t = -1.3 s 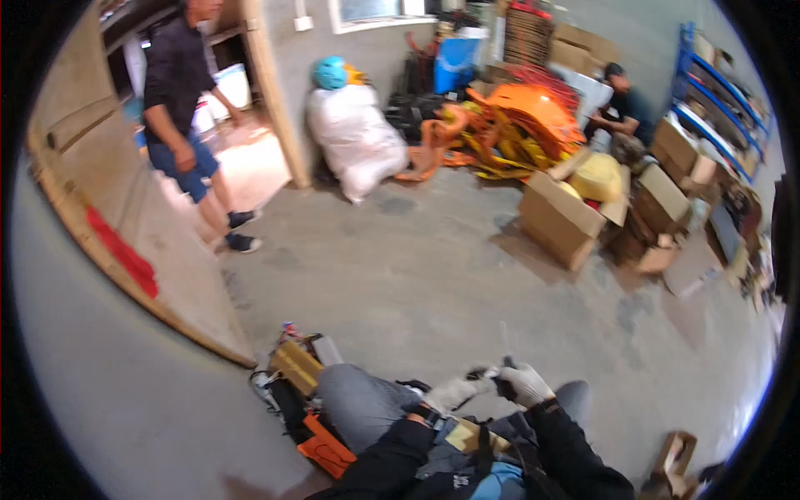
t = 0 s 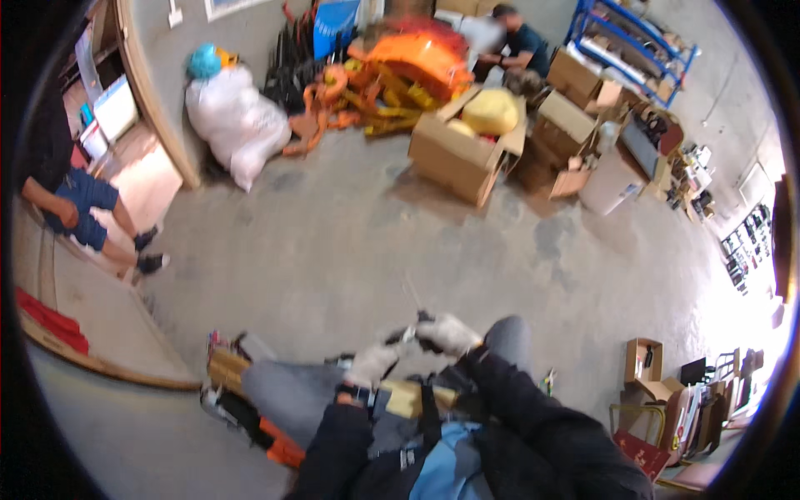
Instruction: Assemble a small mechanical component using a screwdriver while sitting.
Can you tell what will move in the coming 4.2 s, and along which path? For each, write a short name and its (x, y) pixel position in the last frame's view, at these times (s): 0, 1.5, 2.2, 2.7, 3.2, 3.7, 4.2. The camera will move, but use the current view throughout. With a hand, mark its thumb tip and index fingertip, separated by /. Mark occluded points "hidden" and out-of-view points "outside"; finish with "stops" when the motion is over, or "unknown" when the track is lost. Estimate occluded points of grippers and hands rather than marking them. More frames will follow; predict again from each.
black and red screwdriver: (422, 315) (446, 315) (448, 315) stops
black component with metal bracket: (395, 339) (379, 340) (382, 341) stops
left hand: (415, 344)/(414, 329) (371, 319)/(383, 306) (378, 316)/(387, 311) (383, 324)/(388, 313) (386, 325)/(390, 316) stops
right hand: (413, 326)/(418, 337) (479, 314)/(473, 306) (472, 320)/(471, 308) (476, 313)/(470, 309) stops

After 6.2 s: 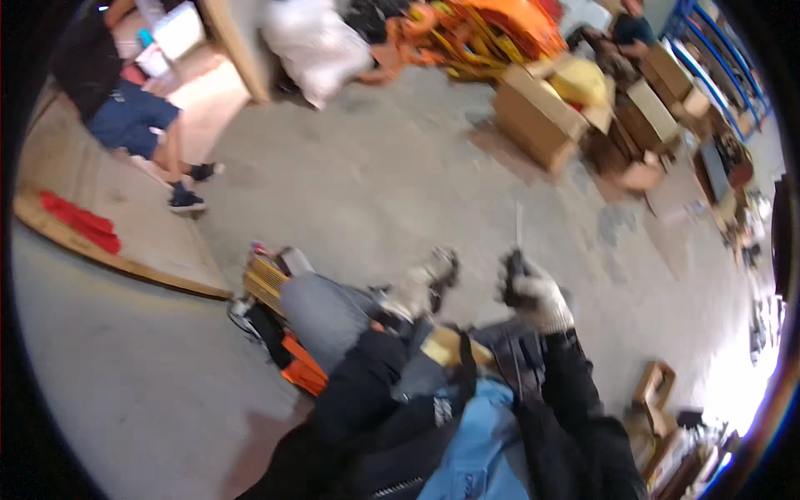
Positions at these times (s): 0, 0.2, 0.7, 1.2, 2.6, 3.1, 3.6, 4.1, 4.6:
black and red screwdriver: (518, 256) (501, 262) (492, 265) (487, 267) (483, 270) (489, 280) (501, 284) (497, 284) (512, 280)
black component with metal bracket: (440, 281) (457, 292) (454, 298) (451, 298) (451, 302) (458, 307) (434, 282) stops
left hand: (443, 254)/(457, 261) (467, 269)/(475, 271) (471, 276)/(479, 276) (475, 287)/(474, 279) (472, 269)/(477, 280) (475, 284)/(482, 295) (428, 242)/(437, 257) (429, 252)/(435, 256) (430, 251)/(437, 255)
right hand: (518, 278)/(507, 260) (486, 270)/(490, 278) (479, 274)/(484, 286) (476, 278)/(478, 292) (473, 279)/(481, 284) (477, 286)/(482, 301) (489, 295)/(493, 304) (485, 294)/(489, 304) (499, 287)/(502, 296)

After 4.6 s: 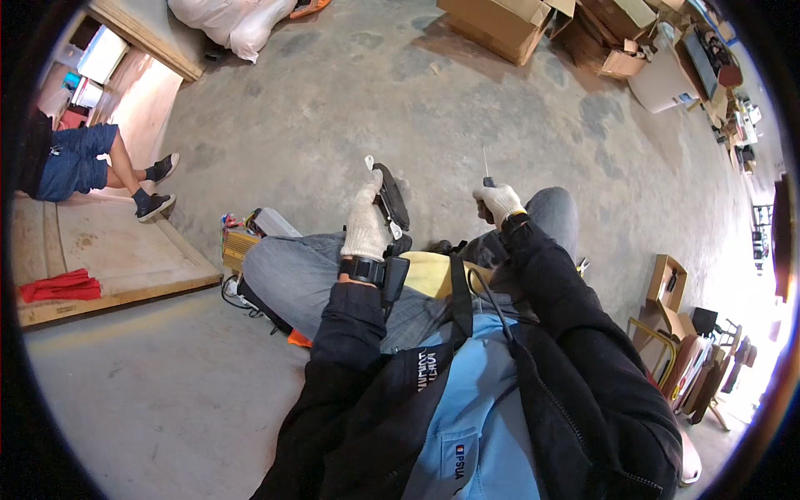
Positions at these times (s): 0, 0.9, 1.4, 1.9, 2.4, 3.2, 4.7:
black and red screwdriver: (488, 181) (467, 171) (466, 177) (462, 185) (463, 185) (466, 187) (473, 182)
black component with metal bracket: (391, 199) (394, 197) (397, 196) (399, 198) (400, 198) (402, 201) (410, 197)
left hand: (380, 173)/(391, 174) (367, 171)/(393, 172) (377, 173)/(397, 167) (379, 173)/(398, 168) (380, 171)/(400, 166) (387, 173)/(399, 171) (405, 174)/(417, 174)
right hand: (475, 192)/(480, 201) (482, 193)/(476, 174) (502, 182)/(493, 173) (497, 184)/(488, 179) (498, 183)/(488, 178) (502, 185)/(491, 182) (508, 161)/(508, 175)

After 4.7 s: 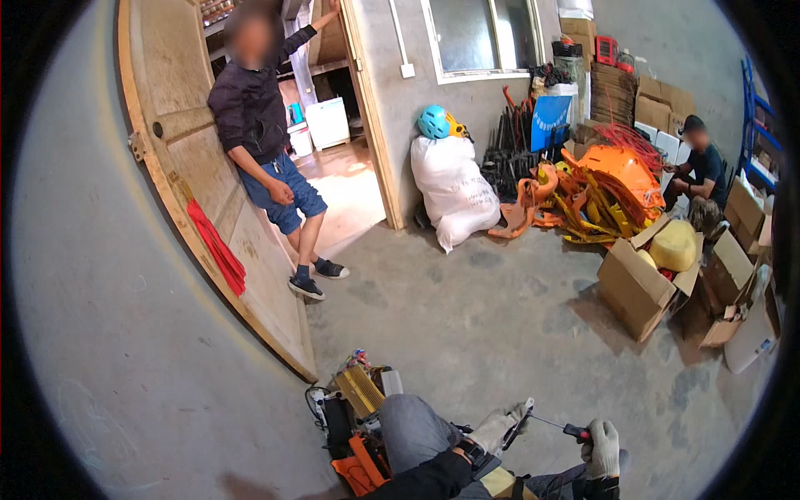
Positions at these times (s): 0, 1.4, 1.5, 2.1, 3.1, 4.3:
right hand: (597, 420)/(592, 430) (599, 422)/(592, 424) (599, 423)/(593, 424) (600, 414)/(595, 410) (600, 423)/(594, 423) (599, 425)/(594, 421)

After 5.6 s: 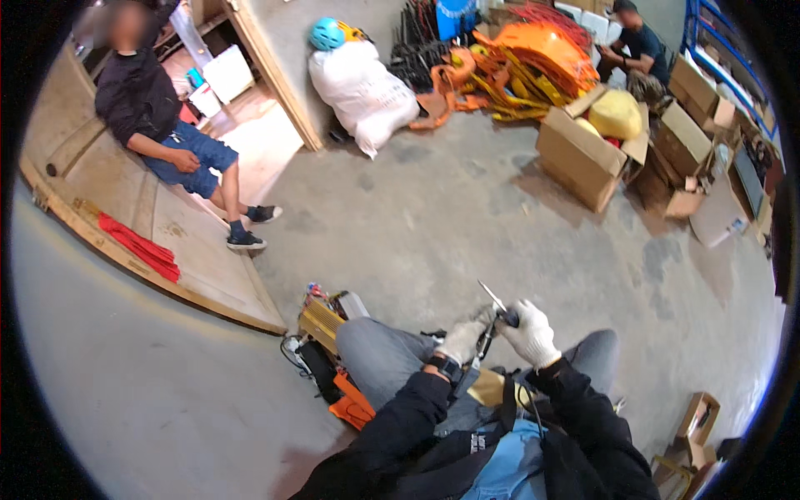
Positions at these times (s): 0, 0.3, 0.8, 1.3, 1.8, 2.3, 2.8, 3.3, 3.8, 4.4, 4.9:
black and red screwdriver: (506, 314) (508, 313) (505, 312) (500, 306) (509, 318) (536, 320) (543, 315) (546, 305) (501, 318) (504, 314) (507, 313)
black component with metal bracket: (485, 340) (487, 340) (488, 341) (480, 333) (483, 337) (474, 323) (474, 323) (472, 321) (474, 315) (486, 310) (493, 310)
left hand: (495, 309)/(501, 308) (500, 307)/(503, 317) (497, 313)/(503, 310) (489, 309)/(493, 304) (487, 314)/(492, 319) (468, 296)/(477, 303) (467, 295)/(475, 304) (467, 294)/(475, 300) (459, 290)/(474, 288) (474, 291)/(492, 300) (478, 297)/(496, 314)
right hand: (500, 322)/(508, 315) (501, 321)/(513, 319) (502, 323)/(512, 319) (495, 320)/(506, 315) (504, 325)/(507, 318) (525, 331)/(529, 340) (531, 327)/(534, 333) (530, 312)/(532, 318) (487, 330)/(485, 331) (486, 330)/(488, 326) (490, 328)/(493, 324)

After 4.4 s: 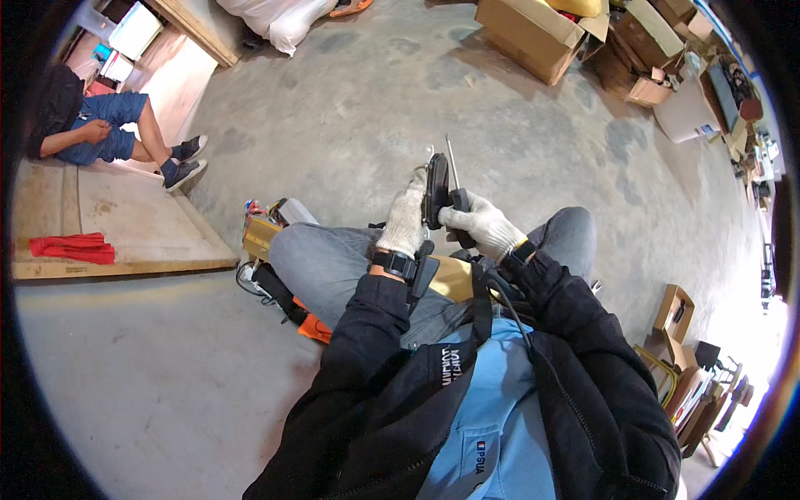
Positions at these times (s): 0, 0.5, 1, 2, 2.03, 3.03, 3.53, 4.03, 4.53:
black and red screwdriver: (459, 194) (462, 191) (466, 183) (507, 157) (506, 164) (492, 205) stops
left hand: (418, 170)/(442, 179) (424, 176)/(448, 194) (433, 173)/(455, 188) (428, 165)/(445, 159) (427, 164)/(444, 157) (411, 169)/(423, 163) (414, 169)/(424, 162) (418, 171)/(427, 166) (420, 174)/(429, 173)
right hand: (440, 214)/(442, 209) (444, 211)/(447, 207) (450, 202)/(451, 204) (513, 180)/(506, 162) (514, 185)/(508, 167) (524, 214)/(515, 203) (529, 205)/(518, 196) (536, 193)/(522, 193) (540, 188)/(521, 193)

